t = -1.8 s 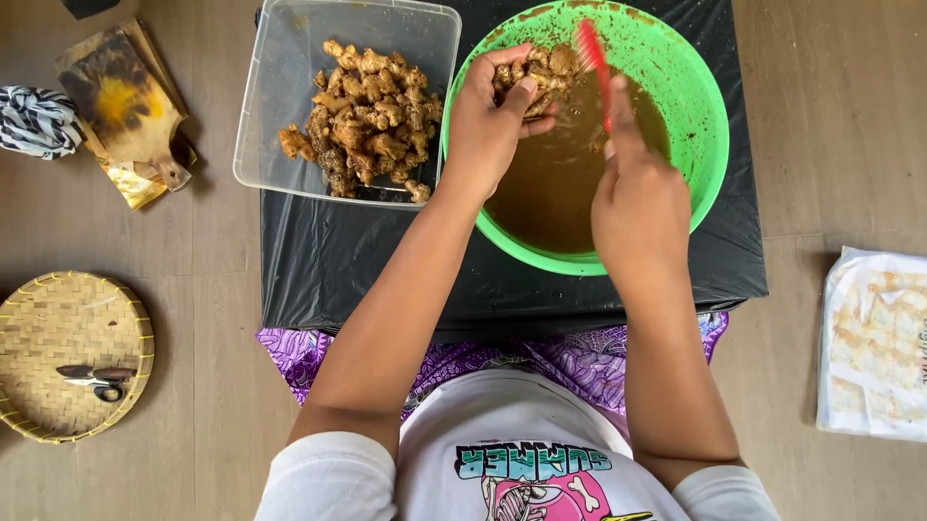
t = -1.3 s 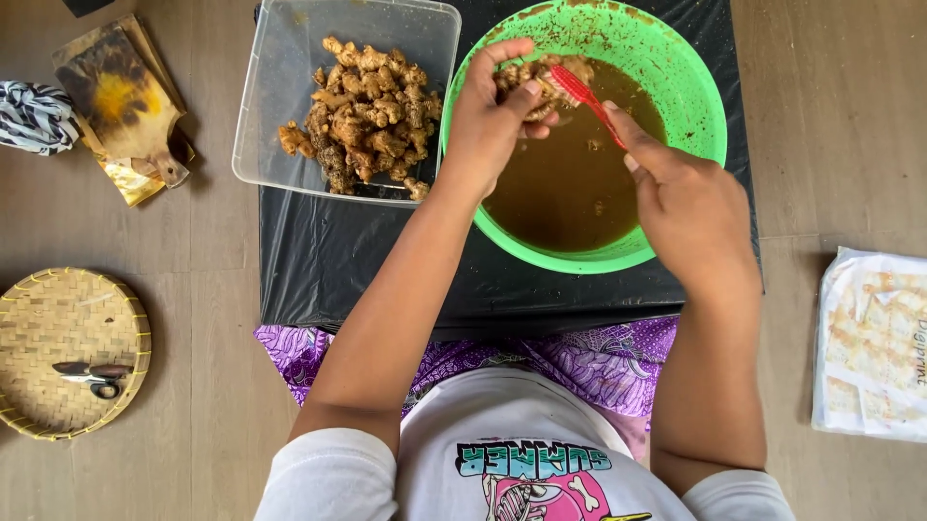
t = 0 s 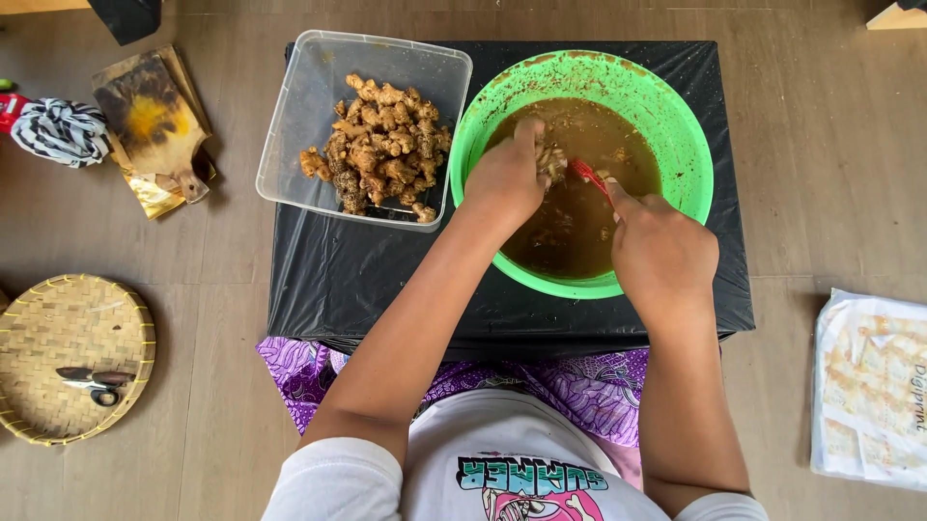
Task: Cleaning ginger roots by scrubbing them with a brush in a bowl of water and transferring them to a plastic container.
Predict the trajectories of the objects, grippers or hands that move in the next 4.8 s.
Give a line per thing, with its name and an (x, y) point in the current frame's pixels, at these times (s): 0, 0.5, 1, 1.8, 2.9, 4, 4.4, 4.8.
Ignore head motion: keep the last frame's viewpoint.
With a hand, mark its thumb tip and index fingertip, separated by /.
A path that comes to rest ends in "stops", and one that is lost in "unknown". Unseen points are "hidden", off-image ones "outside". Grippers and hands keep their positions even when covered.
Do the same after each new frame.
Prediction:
red toothbrush: (600, 184) (594, 218) (587, 161) (588, 144) (592, 132) (563, 136) (563, 138) (587, 122)
knobby ginger root: (549, 162) (555, 134) (550, 142) (556, 146) (554, 138) (540, 126) (540, 122) (548, 123)
left hand: (543, 179)/(534, 131) (568, 131)/(557, 112) (549, 160)/(556, 146) (553, 164)/(548, 138) (549, 157)/(544, 131) (548, 164)/(531, 100) (550, 155)/(536, 95) (547, 152)/(534, 100)
right hand: (628, 219)/(610, 190) (629, 253)/(608, 221) (620, 214)/(600, 168) (615, 203)/(601, 154) (626, 190)/(606, 137) (559, 213)/(577, 147) (563, 223)/(576, 150) (589, 208)/(602, 134)

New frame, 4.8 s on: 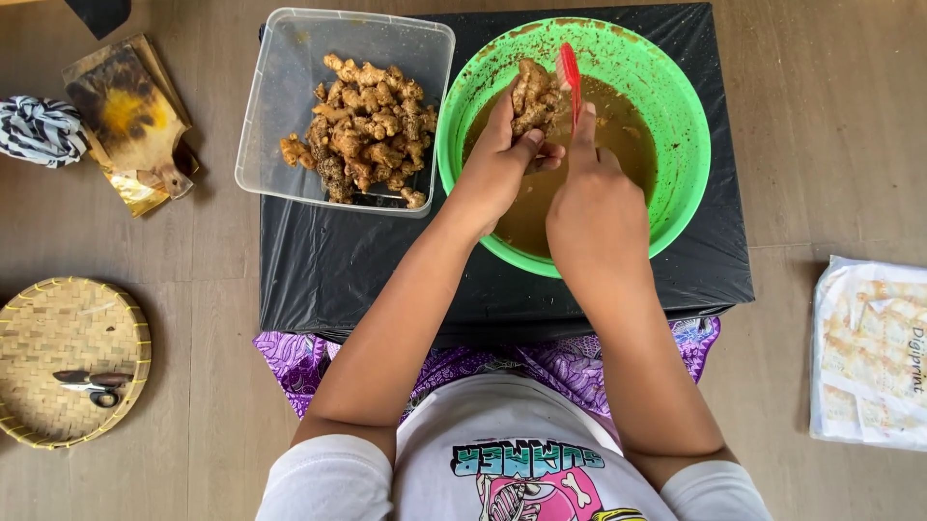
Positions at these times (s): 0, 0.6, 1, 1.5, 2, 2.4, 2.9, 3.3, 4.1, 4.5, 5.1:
red toothbrush: (577, 95) (561, 118) (561, 120) (570, 97) (588, 104) (611, 119) (616, 129) (576, 118) (584, 106) (584, 99) (581, 127)
knobby ginger root: (536, 98) (534, 103) (534, 105) (532, 109) (537, 108) (547, 114) (558, 121) (554, 116) (550, 117) (557, 120) (544, 114)
left hand: (536, 130)/(520, 74) (540, 134)/(527, 75) (541, 129)/(537, 81) (532, 124)/(540, 101) (547, 140)/(521, 85) (547, 189)/(559, 128) (562, 152)/(546, 102) (563, 127)/(549, 87) (558, 134)/(544, 93) (558, 142)/(550, 97) (553, 132)/(538, 92)
right hand: (581, 187)/(592, 108) (565, 211)/(578, 131) (571, 215)/(578, 136) (585, 189)/(587, 109) (601, 176)/(602, 110) (627, 176)/(625, 125) (637, 199)/(631, 136) (609, 192)/(593, 128) (616, 187)/(601, 118) (607, 172)/(600, 108) (610, 207)/(599, 138)

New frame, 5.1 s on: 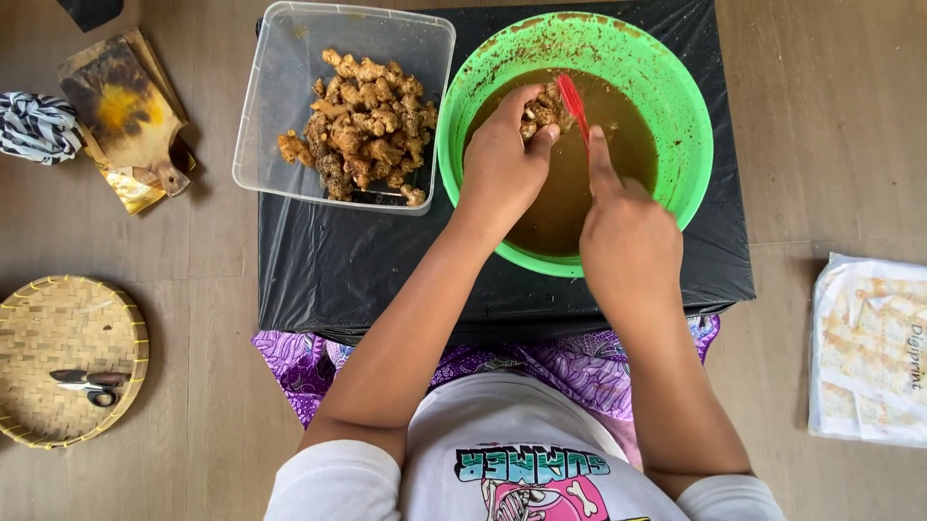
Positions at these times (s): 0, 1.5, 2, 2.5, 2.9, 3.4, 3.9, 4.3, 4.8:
left hand: (553, 128)/(538, 88) (553, 121)/(541, 96) (556, 122)/(542, 94) (558, 125)/(550, 102) (555, 126)/(550, 102) (558, 131)/(553, 108) (552, 122)/(539, 94) (550, 114)/(530, 87) (554, 123)/(540, 95)
right hand: (610, 204)/(599, 134) (608, 197)/(589, 143) (630, 201)/(604, 144) (622, 195)/(597, 144) (628, 188)/(604, 131) (609, 167)/(596, 109) (602, 186)/(598, 127) (591, 192)/(590, 129) (613, 197)/(606, 138)

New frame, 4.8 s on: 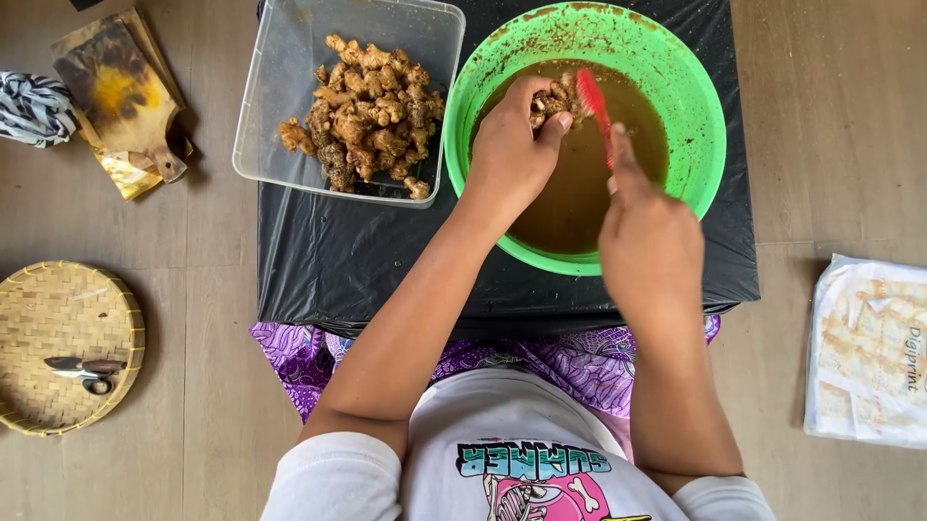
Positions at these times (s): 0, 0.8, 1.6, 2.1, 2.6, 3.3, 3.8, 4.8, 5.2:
red toothbrush: (603, 122) (596, 143) (603, 137) (593, 105) (601, 96) (595, 114) (600, 110) (617, 99) (601, 121)
knobby ginger root: (558, 100) hidden (561, 95) (563, 98) (569, 102) (567, 101) (565, 111) (546, 111) (546, 116)
left hand: (565, 115)/(550, 85) (537, 174)/(545, 136) (563, 98)/(559, 54) (570, 121)/(562, 72) (570, 114)/(571, 71) (571, 116)/(562, 79) (566, 118)/(572, 70) (538, 103)/(550, 64) (554, 90)/(580, 62)
right hand: (624, 193)/(619, 131) (622, 178)/(612, 148) (621, 220)/(621, 157) (598, 202)/(611, 126) (607, 190)/(619, 119) (597, 206)/(608, 138) (615, 202)/(620, 133) (632, 182)/(634, 118) (618, 219)/(620, 144)

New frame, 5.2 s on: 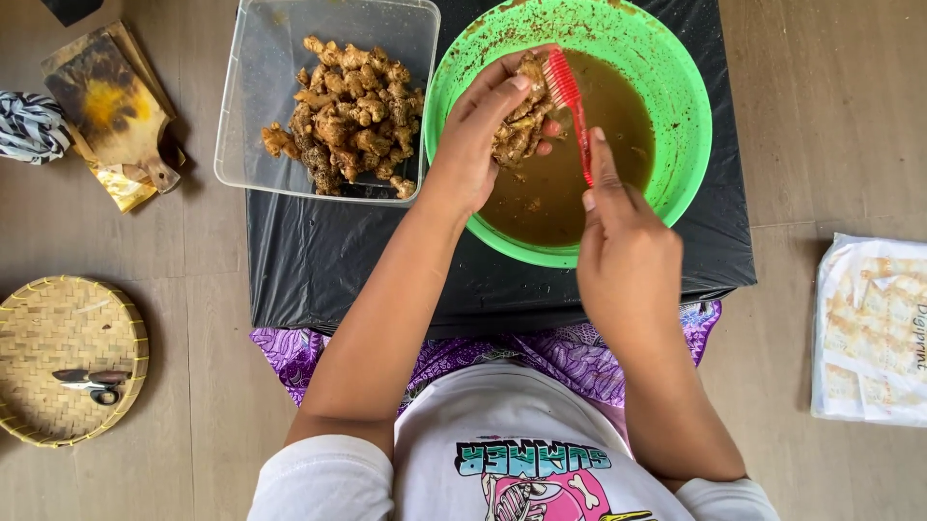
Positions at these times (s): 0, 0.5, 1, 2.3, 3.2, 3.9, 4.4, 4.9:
red toothbrush: (578, 114) (568, 122) (569, 100) (526, 116) (576, 129) (532, 97) (591, 104) (599, 102)
knobby ginger root: (523, 111) (533, 106) (543, 101) (487, 77) (470, 63) (492, 84) (528, 104) (535, 126)
left hand: (528, 86)/(554, 55) (557, 116)/(565, 72) (548, 144)/(559, 73) (478, 63)/(454, 33) (485, 61)/(448, 51) (503, 79)/(468, 75) (533, 124)/(525, 92) (501, 151)/(527, 96)
right hand: (601, 212)/(598, 137) (602, 205)/(591, 135) (608, 170)/(591, 107) (544, 201)/(543, 133) (599, 214)/(593, 144) (555, 200)/(555, 114) (616, 170)/(610, 113) (624, 167)/(620, 110)

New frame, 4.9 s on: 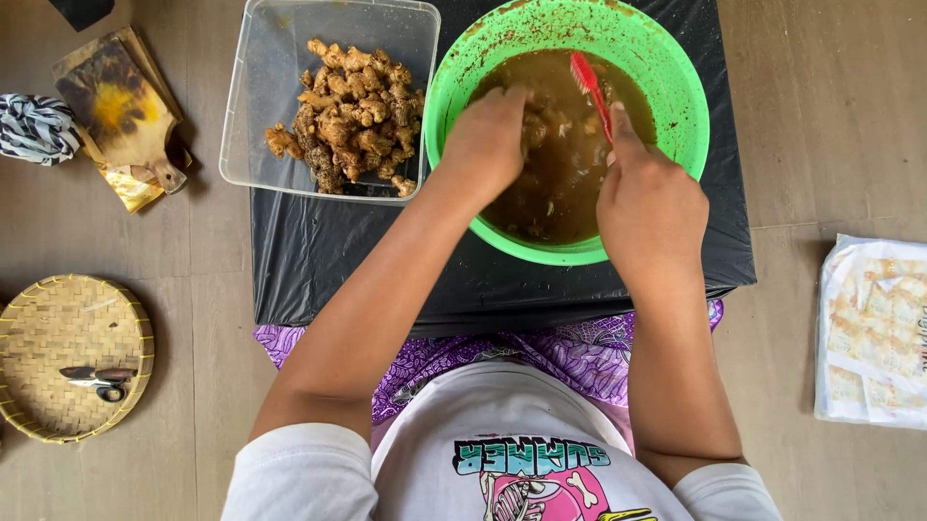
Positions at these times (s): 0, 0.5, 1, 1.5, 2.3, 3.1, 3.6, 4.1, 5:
red toothbrush: (598, 100) (595, 81) (606, 79) (591, 78) (583, 78) (637, 89) (606, 117) (600, 122) (617, 71)
knobby ginger root: (536, 124) (558, 118) (563, 113) (554, 112) (540, 120) (544, 152) (542, 69) (537, 59) (535, 54)
left hand: (502, 150)/(527, 96) (543, 111)/(563, 81) (547, 112)/(555, 90) (553, 118)/(549, 111) (541, 110)/(553, 98) (538, 158)/(538, 162) (526, 75)/(516, 71) (514, 76)/(507, 45) (520, 78)/(509, 53)
right hand: (623, 164)/(619, 108) (574, 147)/(607, 95) (603, 112)/(607, 104) (564, 123)/(576, 106) (560, 128)/(562, 118) (636, 131)/(638, 110) (640, 168)/(625, 131) (645, 153)/(626, 121) (633, 130)/(628, 84)

